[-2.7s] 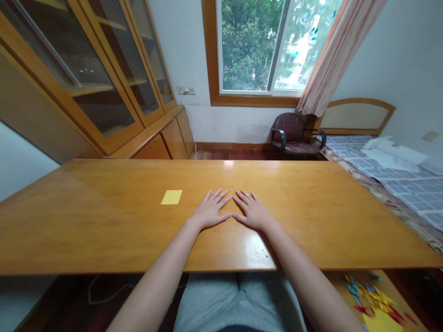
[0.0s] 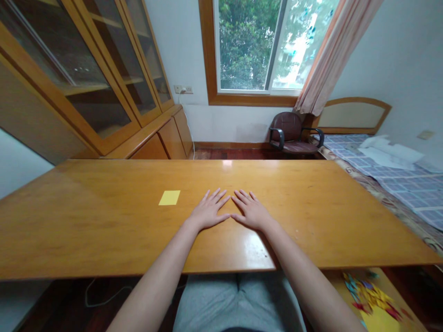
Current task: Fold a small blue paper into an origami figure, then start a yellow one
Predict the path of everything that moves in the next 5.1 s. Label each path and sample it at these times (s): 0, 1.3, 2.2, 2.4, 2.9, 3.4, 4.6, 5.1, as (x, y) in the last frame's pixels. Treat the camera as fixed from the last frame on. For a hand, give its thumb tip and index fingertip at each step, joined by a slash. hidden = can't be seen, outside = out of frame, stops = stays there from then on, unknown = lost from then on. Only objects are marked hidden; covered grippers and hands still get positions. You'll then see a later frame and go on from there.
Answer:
yellow origami paper: (169, 197) (169, 197) (211, 197) (219, 195) (218, 196) (220, 198) (219, 192) (227, 189)

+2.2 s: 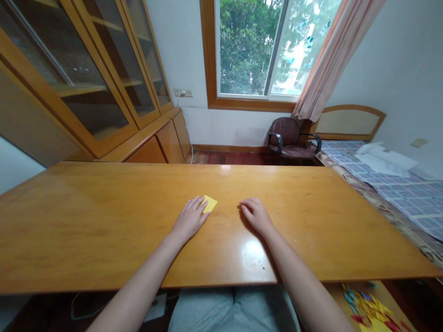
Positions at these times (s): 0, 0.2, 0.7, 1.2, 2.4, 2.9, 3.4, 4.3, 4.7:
yellow origami paper: (208, 204) (216, 203) (215, 203) (217, 206) (216, 200) (225, 196) stops
left hand: (208, 213)/(208, 203) (217, 209)/(217, 199) (210, 207)/(212, 198) (214, 215)/(216, 201) (210, 204)/(211, 206) (221, 200)/(223, 196) (218, 203)/(221, 194) (218, 201)/(218, 201) (223, 202)/(220, 189)
right hand: (243, 207)/(239, 206) (244, 206)/(240, 206) (242, 210)/(240, 199) (220, 219)/(221, 193) (223, 211)/(222, 201) (236, 199)/(232, 192) (236, 199)/(233, 197) (233, 199)/(231, 202) (232, 199)/(233, 202)

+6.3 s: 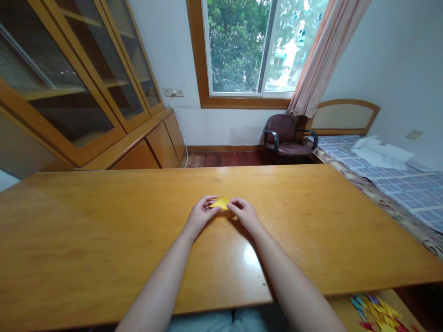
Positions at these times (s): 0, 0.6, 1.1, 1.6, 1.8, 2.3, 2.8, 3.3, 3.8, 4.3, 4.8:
left hand: (220, 208)/(217, 199) (220, 208)/(218, 203) (220, 207)/(218, 202) (220, 208)/(218, 203) (220, 208)/(218, 203) (220, 208)/(218, 203) (220, 207)/(218, 203) (220, 207)/(217, 207) stops

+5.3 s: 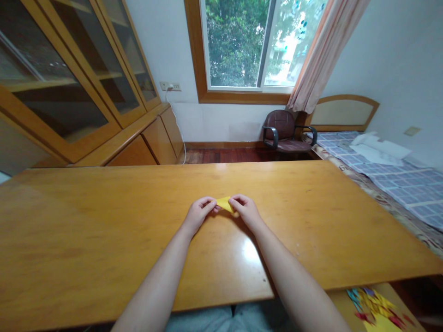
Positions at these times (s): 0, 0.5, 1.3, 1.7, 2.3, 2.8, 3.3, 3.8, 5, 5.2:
right hand: (230, 201)/(230, 205) (230, 200)/(230, 205) (226, 205)/(226, 208) (227, 205)/(227, 208) (227, 203)/(227, 207) (229, 201)/(229, 205) (223, 207)/(225, 202) (223, 209)/(225, 202) (227, 202)/(228, 195) (224, 207)/(227, 196)

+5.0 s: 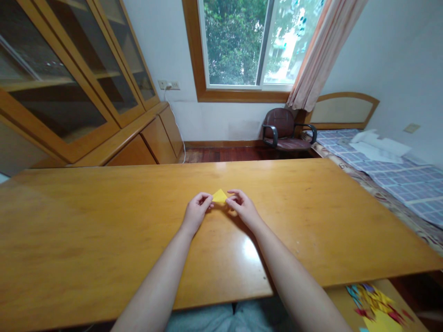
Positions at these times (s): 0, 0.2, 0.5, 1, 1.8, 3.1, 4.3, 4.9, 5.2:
yellow origami paper: (219, 196) (223, 198) (225, 200) (222, 197) (219, 201) (220, 205) (219, 207) stops
right hand: (227, 201)/(228, 194) (224, 206)/(227, 195) (224, 207)/(226, 196) (226, 203)/(230, 196) (226, 205)/(227, 198) (227, 204)/(227, 207) stops

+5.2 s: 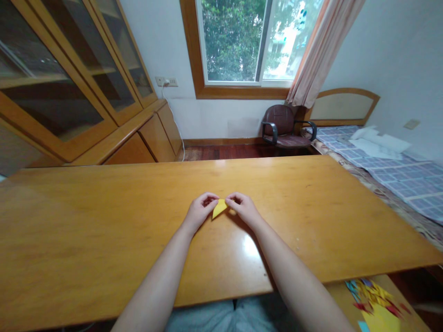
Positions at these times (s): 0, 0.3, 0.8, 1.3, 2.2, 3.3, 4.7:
yellow origami paper: (219, 207) (218, 204) (220, 205) (221, 206) (222, 206) (223, 204) (222, 198)

